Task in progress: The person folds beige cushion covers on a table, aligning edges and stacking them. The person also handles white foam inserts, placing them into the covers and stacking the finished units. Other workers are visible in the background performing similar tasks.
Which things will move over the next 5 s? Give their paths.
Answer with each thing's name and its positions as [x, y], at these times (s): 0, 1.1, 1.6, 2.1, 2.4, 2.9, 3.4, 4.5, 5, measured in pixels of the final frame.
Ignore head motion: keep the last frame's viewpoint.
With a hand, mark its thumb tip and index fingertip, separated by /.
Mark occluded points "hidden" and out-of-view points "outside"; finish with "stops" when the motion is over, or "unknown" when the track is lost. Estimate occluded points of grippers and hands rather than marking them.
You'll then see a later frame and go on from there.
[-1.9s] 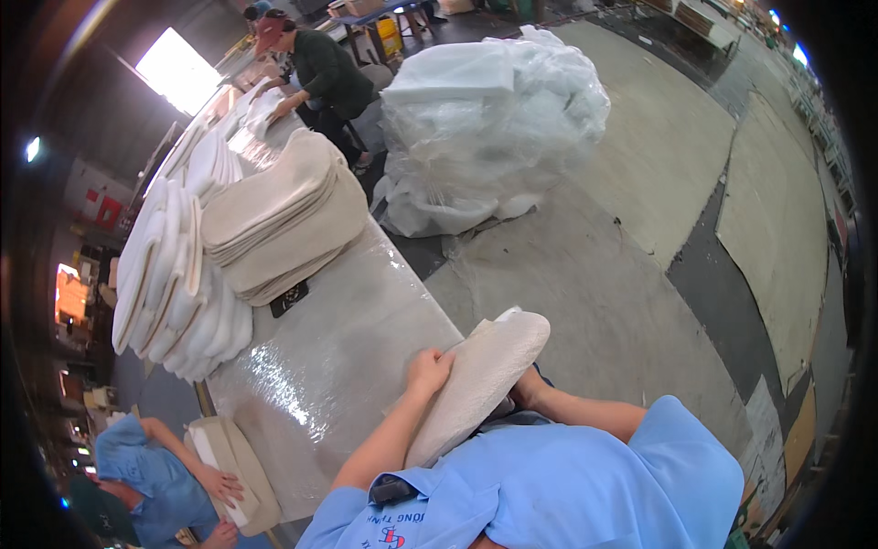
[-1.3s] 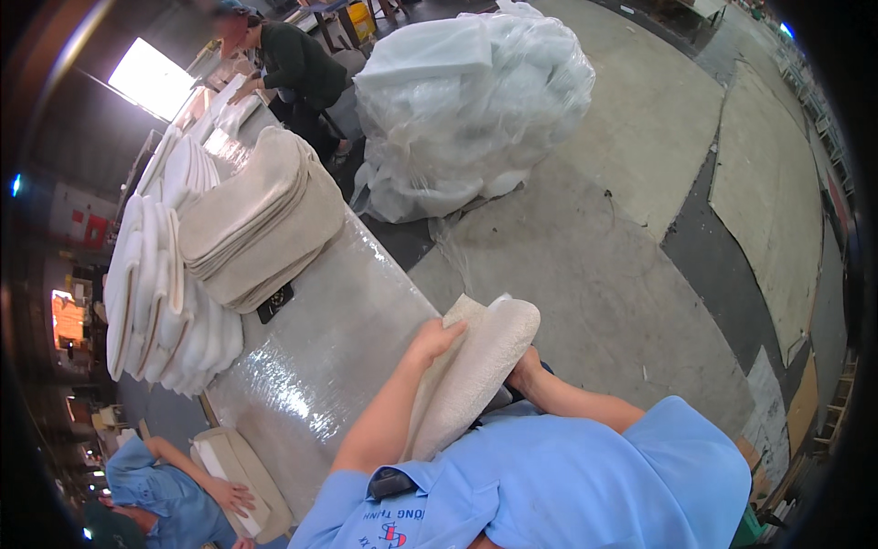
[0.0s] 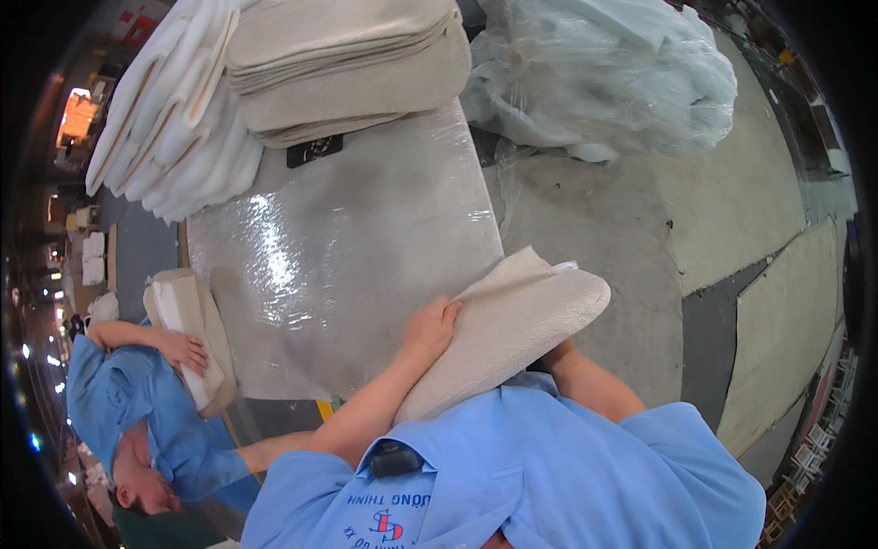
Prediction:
beige cushion cover with foam insert: [501, 334] [537, 345] [500, 346] [499, 340] [491, 341] [488, 341] [492, 348] stops
left hand: [459, 305]/[449, 314] [543, 260]/[535, 267] [532, 279]/[536, 274] [562, 306]/[557, 310] [555, 312]/[542, 302] [551, 325]/[539, 308] [559, 330]/[544, 321] [543, 295]/[527, 299] [542, 289]/[525, 291]
right hand: [562, 286]/[537, 282] [567, 281]/[545, 290] [553, 288]/[534, 296] [555, 322]/[548, 314] [537, 328]/[532, 326] [538, 322]/[533, 321] [545, 321]/[537, 309] [542, 298]/[527, 301] [540, 294]/[528, 297]

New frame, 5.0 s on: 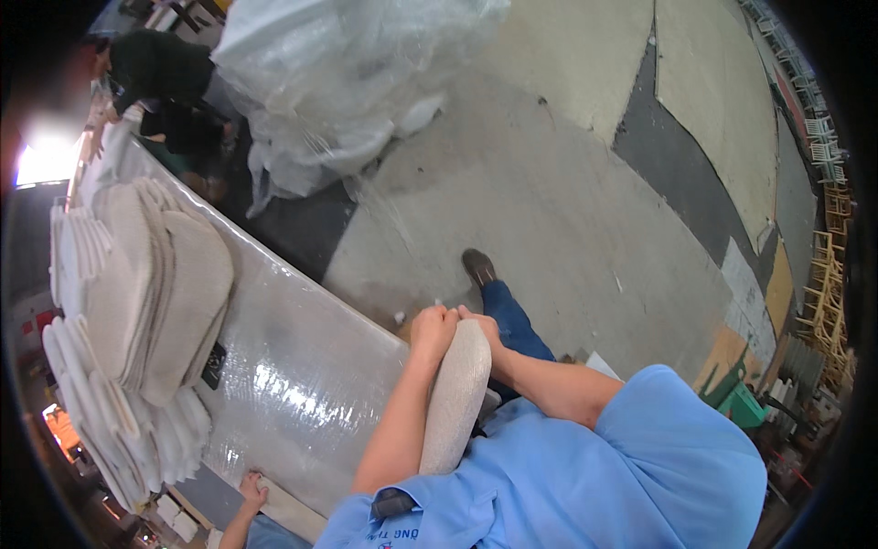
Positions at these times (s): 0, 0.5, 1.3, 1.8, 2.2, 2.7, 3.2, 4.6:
beige cushion cover with foam insert: [457, 395] [457, 402] [460, 410] [442, 424] [437, 420] [434, 417] [436, 415] [364, 428]
left hand: [455, 308]/[446, 319] [448, 315]/[441, 333] [420, 413]/[411, 421] [399, 416]/[394, 408] [373, 434]/[385, 436] [390, 456]/[391, 455] [379, 456]/[383, 456] [322, 520]/[323, 488]
right hand: [461, 308]/[453, 321] [491, 300]/[466, 323] [442, 336]/[461, 321] [389, 376]/[390, 359] [378, 345]/[390, 333] [396, 346]/[406, 330] [390, 346]/[392, 332] [411, 316]/[423, 319]

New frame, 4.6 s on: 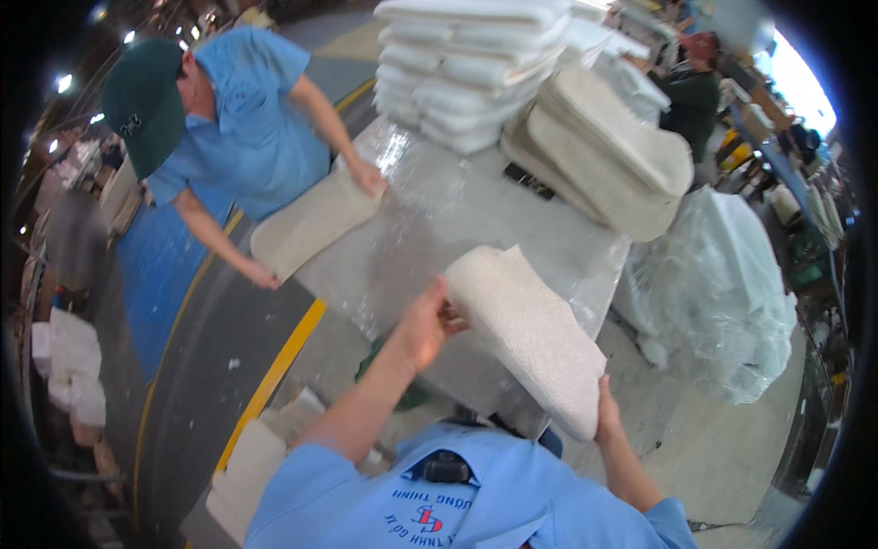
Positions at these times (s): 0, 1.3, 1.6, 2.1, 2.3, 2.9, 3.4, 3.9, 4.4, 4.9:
beige cushion cover with foam insert: [528, 336] [493, 407] [498, 414] [504, 402] [509, 398] [535, 364] [540, 380] [574, 387] [536, 407] [528, 421]
left hand: [444, 279]/[466, 284] [509, 365]/[504, 355] [520, 360]/[506, 360] [521, 357]/[510, 352] [528, 365]/[520, 360] [567, 334]/[551, 339] [559, 337]/[542, 342] [558, 349]/[545, 353] [450, 410]/[437, 409] [448, 411]/[436, 428]
right hand: [605, 373]/[581, 379] [538, 383]/[542, 372] [541, 368]/[545, 368] [568, 337]/[569, 335] [646, 377]/[642, 371] [581, 378]/[572, 374] [578, 375]/[561, 370] [646, 337]/[641, 332] [618, 390]/[623, 381] [604, 401]/[617, 390]

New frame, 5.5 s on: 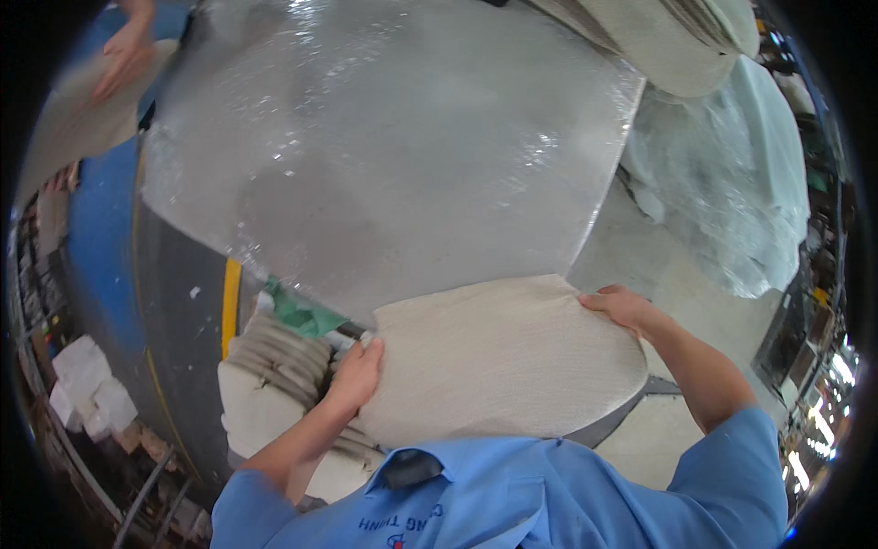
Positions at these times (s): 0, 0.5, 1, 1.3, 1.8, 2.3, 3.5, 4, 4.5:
beige cushion cover with foam insert: [497, 360] [488, 363] [520, 303] [455, 245] [478, 244] [495, 261] [455, 247] [463, 247] [481, 219]
left hand: [376, 337]/[376, 344] [378, 338]/[374, 325] [265, 243]/[302, 182] [283, 42]/[329, 49] [407, 46]/[463, 56] [463, 107]/[461, 73] [387, 79]/[375, 93] [358, 72]/[382, 78] [443, 120]/[479, 129]
right hand: [577, 298]/[588, 305] [596, 301]/[591, 302] [658, 332]/[629, 322] [576, 340]/[538, 330] [537, 65]/[505, 60] [474, 76]/[471, 69] [417, 79]/[400, 49] [412, 78]/[404, 70] [450, 92]/[446, 102]

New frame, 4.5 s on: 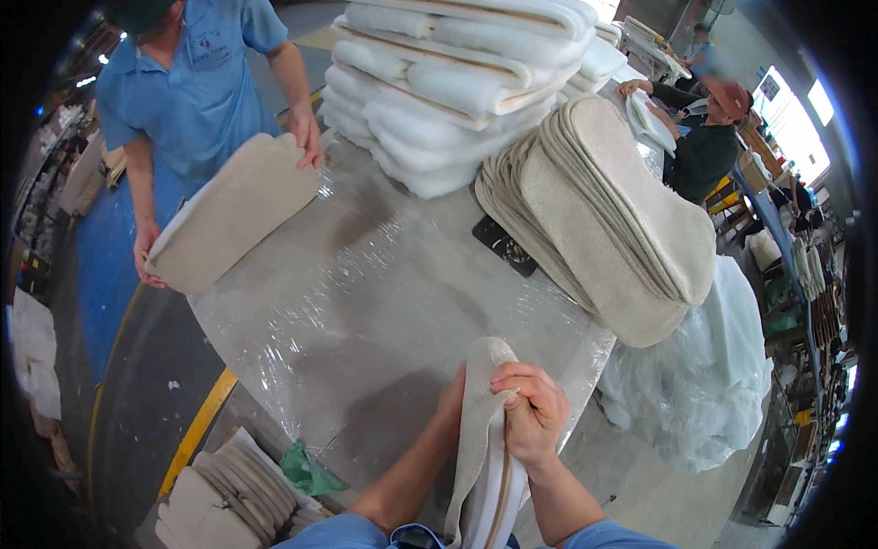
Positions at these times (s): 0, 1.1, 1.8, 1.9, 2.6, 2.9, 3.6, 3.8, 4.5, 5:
beige cushion cover with foam insert: [487, 446] [489, 422] [498, 413] [497, 410] [504, 412] [511, 416] [514, 404] [507, 406] [508, 417] [500, 395]
left hand: [466, 362]/[489, 371] [447, 317]/[476, 301] [485, 358]/[482, 334] [481, 356]/[482, 334] [492, 362]/[498, 347] [501, 367]/[506, 353] [489, 287]/[511, 294] [530, 301]/[547, 322] [499, 348]/[528, 379] [487, 306]/[514, 344]
right hand: [501, 386]/[496, 389] [487, 368]/[487, 350] [503, 330]/[502, 329] [504, 332]/[503, 332] [512, 344]/[511, 344] [513, 350]/[516, 344] [516, 346]/[512, 345] [516, 358]/[512, 360] [531, 415]/[536, 413] [521, 412]/[516, 410]

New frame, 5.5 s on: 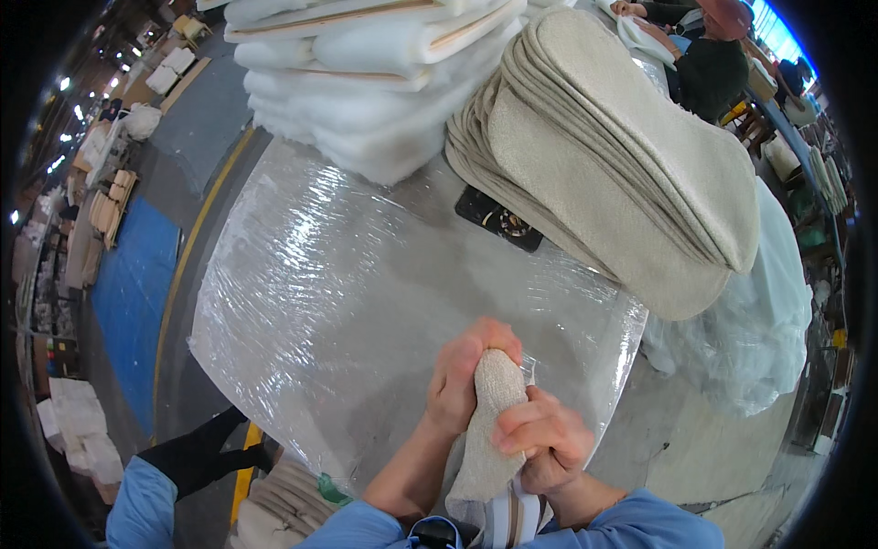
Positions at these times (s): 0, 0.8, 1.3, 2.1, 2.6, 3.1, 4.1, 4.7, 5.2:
beige cushion cover with foam insert: [491, 450] [511, 456] [514, 447] [515, 453] [513, 457] [531, 455] [535, 450] [527, 467] [499, 452]
left hand: [467, 341]/[512, 361] [480, 415]/[484, 322] [498, 382]/[494, 344] [502, 368]/[498, 329] [505, 378]/[504, 362] [450, 328]/[470, 322] [509, 324]/[552, 344] [538, 314]/[542, 316] [314, 360]/[340, 347]
right hand: [512, 445]/[502, 441] [519, 380]/[521, 340] [519, 351]/[517, 348] [523, 349]/[526, 342] [523, 361]/[521, 342] [540, 377]/[534, 374] [549, 406]/[536, 409] [550, 393]/[550, 367] [620, 496]/[598, 465]

